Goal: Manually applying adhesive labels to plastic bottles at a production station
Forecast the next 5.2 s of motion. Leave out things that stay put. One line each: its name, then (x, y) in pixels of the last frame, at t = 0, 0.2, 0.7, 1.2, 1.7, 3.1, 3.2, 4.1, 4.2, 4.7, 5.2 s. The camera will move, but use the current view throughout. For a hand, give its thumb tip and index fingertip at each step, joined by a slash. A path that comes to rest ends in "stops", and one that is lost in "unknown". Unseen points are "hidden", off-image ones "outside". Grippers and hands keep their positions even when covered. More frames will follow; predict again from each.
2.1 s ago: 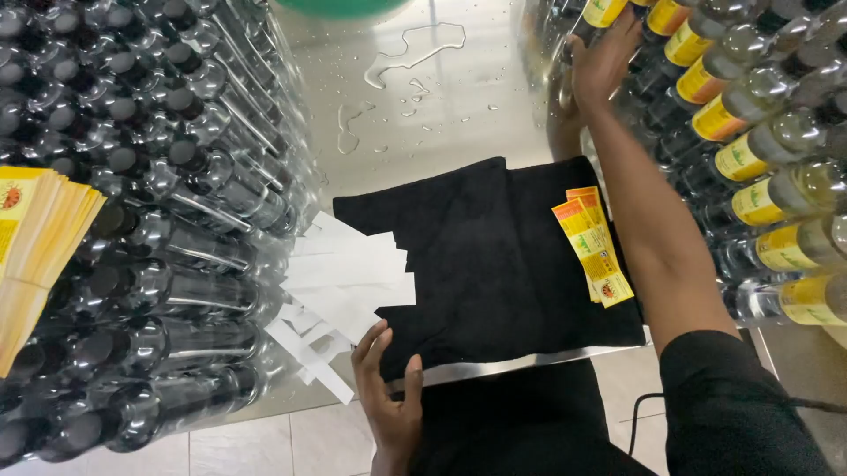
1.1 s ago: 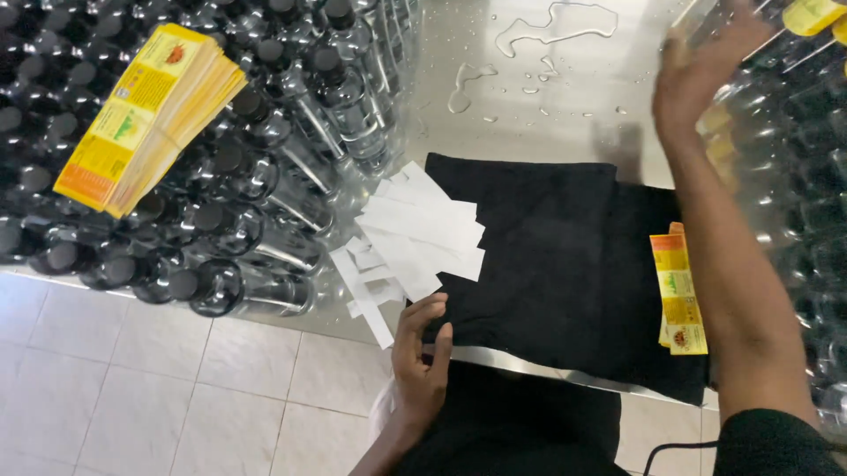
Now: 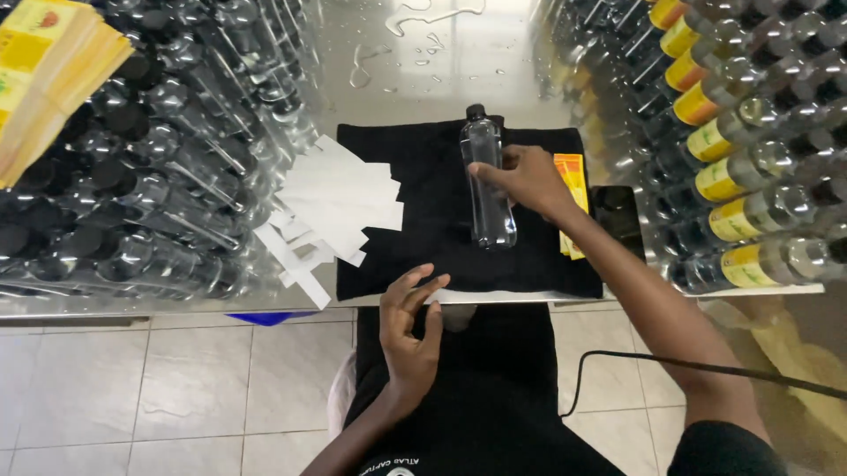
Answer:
clear plastic bottle with black cap: (487, 180) (478, 202) stops
yellow and orange adhesive label: (570, 198) (570, 198) (567, 191) (568, 198) (514, 257) (484, 236) (473, 238) (502, 226) (508, 236) (528, 224) (437, 238)
white label backing paper: hidden hidden hidden hidden (510, 268) (483, 252) (473, 254) (500, 236) (493, 256) (331, 194) (331, 194)
left hand: (437, 304)/(419, 276) (460, 309)/(444, 280) (455, 284)/(431, 250) (491, 264)/(490, 233) (494, 222)/(487, 201) (455, 219)/(462, 205) (448, 215)/(439, 188) (496, 267)/(499, 231) (473, 251)/(494, 229) (278, 154)/(242, 133) (417, 227)/(415, 217)
right hand: (472, 169)/(485, 171) (460, 193)/(481, 193) (549, 224)/(567, 200) (573, 216)/(582, 202) (527, 257)/(535, 240) (549, 252)/(542, 261) (527, 271)/(525, 274) (496, 259)/(485, 256) (496, 256)/(482, 253) (605, 222)/(599, 217) (490, 276)/(476, 275)

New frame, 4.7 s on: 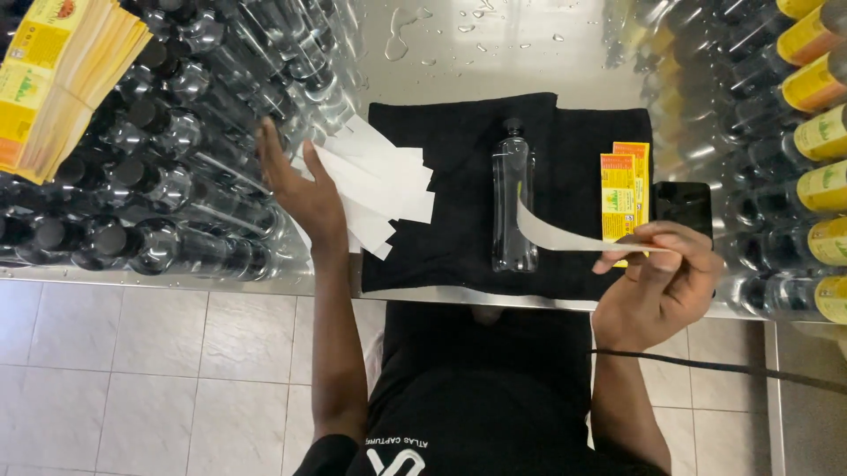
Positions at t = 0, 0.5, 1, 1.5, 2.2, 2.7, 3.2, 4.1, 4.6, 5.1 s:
clear plastic bottle with black cap: (513, 198) (513, 198) (544, 197) (537, 193) (522, 200) stops
yellow and orange adhesive label: (569, 239) (466, 241) (449, 225) (453, 212) (443, 206) (440, 211) (486, 213) (535, 207) (537, 197) (537, 196)
left hand: (304, 143)/(266, 122) (444, 230)/(446, 213) (437, 213)/(418, 195) (434, 204)/(409, 190) (420, 205)/(395, 192) (416, 210)/(386, 197) (462, 217)/(444, 202) (509, 197)/(496, 190) (510, 189)/(503, 176) (508, 189)/(500, 175)
right hand: (664, 251)/(658, 240) (521, 291)/(505, 288) (552, 229)/(575, 195) (523, 235)/(575, 176) (510, 238)/(522, 178) (517, 242)/(528, 244) (575, 232)/(580, 229) (570, 211)/(574, 214) (568, 201)/(573, 204) (570, 199)/(573, 201)

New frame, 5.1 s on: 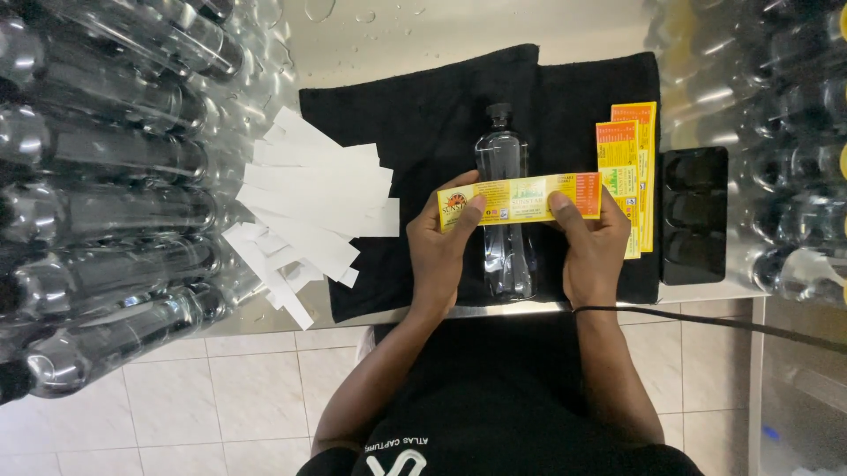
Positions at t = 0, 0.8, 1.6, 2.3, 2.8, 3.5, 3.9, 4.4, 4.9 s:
clear plastic bottle with black cap: (504, 204) (504, 204) (504, 204) (504, 204) (506, 206) (523, 217) (503, 236) (499, 206) (463, 218)
yellow and orange adhesive label: (519, 200) (518, 199) (519, 199) (517, 198) (515, 198) (519, 246) (510, 279) (526, 268) (490, 228)
left hand: (482, 204)/(472, 177) (483, 203)/(472, 176) (486, 201)/(472, 175) (498, 201)/(471, 171) (500, 192)/(465, 165) (510, 258)/(487, 209) (428, 283)/(395, 213) (489, 278)/(474, 240) unknown
right hand: (560, 198)/(563, 193) (557, 197)/(562, 191) (553, 197)/(561, 191) (541, 201)/(560, 192) (515, 209)/(556, 198) (501, 294)/(522, 236) (503, 308)/(505, 265) (502, 254)/(553, 196) (509, 242)/(551, 207)

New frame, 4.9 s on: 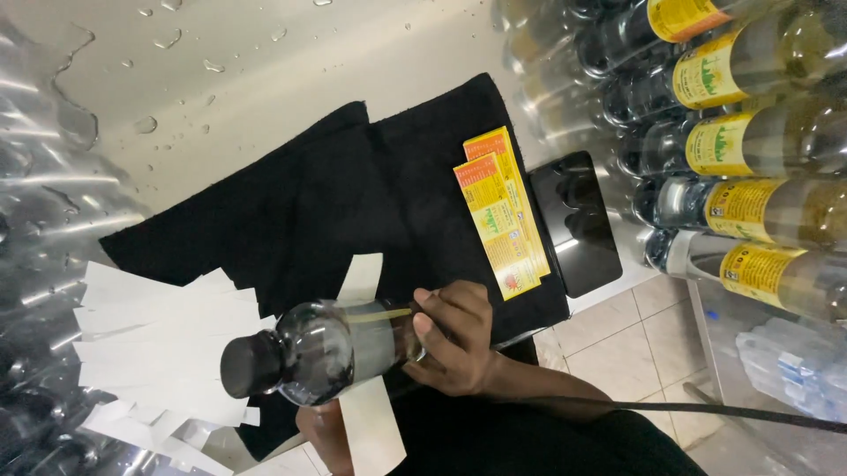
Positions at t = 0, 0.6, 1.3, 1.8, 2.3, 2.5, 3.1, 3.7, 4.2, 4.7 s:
clear plastic bottle with black cap: (337, 346) (350, 388) (374, 404) (382, 416) (383, 407) (385, 399) (380, 417) (392, 396) (379, 394) (389, 402)
yellow and orange adhesive label: (367, 357) (367, 419) (415, 431) (417, 419) (409, 419) (413, 412) (408, 419) stops
right hand: (398, 349)/(420, 320) (392, 392)/(395, 400) (404, 475)/(420, 407) (408, 470)/(425, 382) (405, 435)/(438, 397) (414, 426)/(449, 399) (408, 441)/(444, 406) (434, 412)/(447, 399) (428, 416)/(447, 402) outside/(435, 353)

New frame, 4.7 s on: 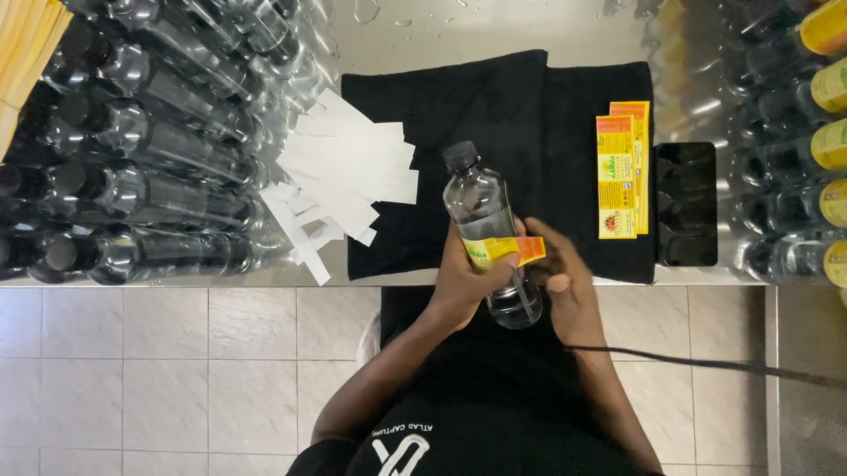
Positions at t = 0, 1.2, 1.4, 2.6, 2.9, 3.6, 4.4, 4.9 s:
clear plastic bottle with black cap: (492, 235) (489, 224) (497, 225) (499, 220) (496, 221) (488, 221) (560, 189) outside
yellow and orange adhesive label: (500, 253) (500, 245) (507, 247) (506, 241) (503, 241) (497, 235) (553, 217) outside
left hand: (519, 263)/(495, 209) (502, 245)/(486, 190) (498, 246)/(491, 187) (489, 227)/(494, 179) (507, 234)/(487, 184) (510, 230)/(480, 185) (586, 293)/(527, 152) (508, 283)/(482, 222)
right hand: (557, 288)/(539, 220) (493, 287)/(562, 230) (500, 287)/(565, 231) (511, 278)/(555, 230) (506, 276)/(555, 228) (496, 278)/(556, 230) (536, 229)/(573, 186) outside

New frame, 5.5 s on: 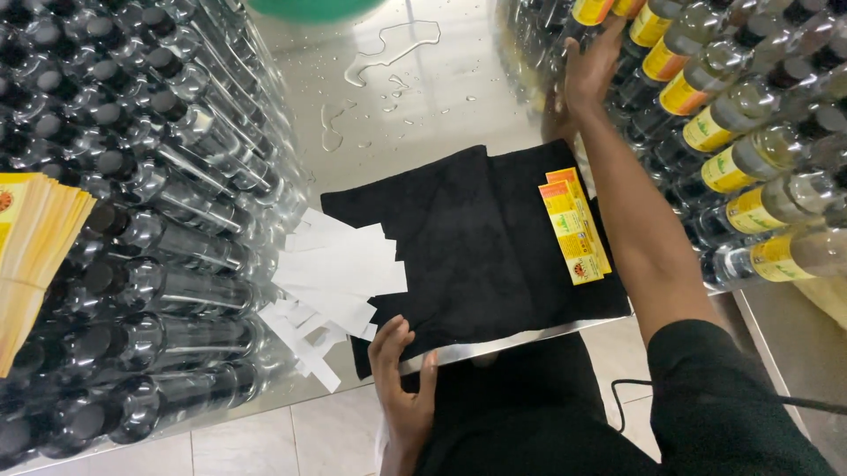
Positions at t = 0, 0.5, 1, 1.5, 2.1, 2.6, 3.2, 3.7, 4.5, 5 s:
clear plastic bottle with black cap: (221, 149) (221, 149) (221, 149) (261, 143) (468, 273) stops
yellow and orange adhesive label: (570, 233) (570, 233) (570, 233) (570, 233) (570, 233) (580, 237) (569, 240) (537, 288) (523, 325) (546, 338)
left hand: (432, 353)/(405, 324) (434, 341)/(422, 326) (442, 353)/(433, 347) (435, 376)/(420, 368) (453, 314)/(429, 283) (449, 305)/(453, 273) (495, 319)/(496, 300) (502, 292)/(477, 260) (514, 324)/(507, 310) (535, 329)/(524, 320)
right hand: (566, 40)/(620, 6) (569, 34)/(603, 13) (359, 126)/(360, 95) (257, 175)/(273, 138) (451, 274)/(476, 247) (556, 293)/(551, 265) (583, 287)/(590, 273) (589, 293)/(597, 285) (518, 334)/(522, 312) (533, 334)/(537, 319)

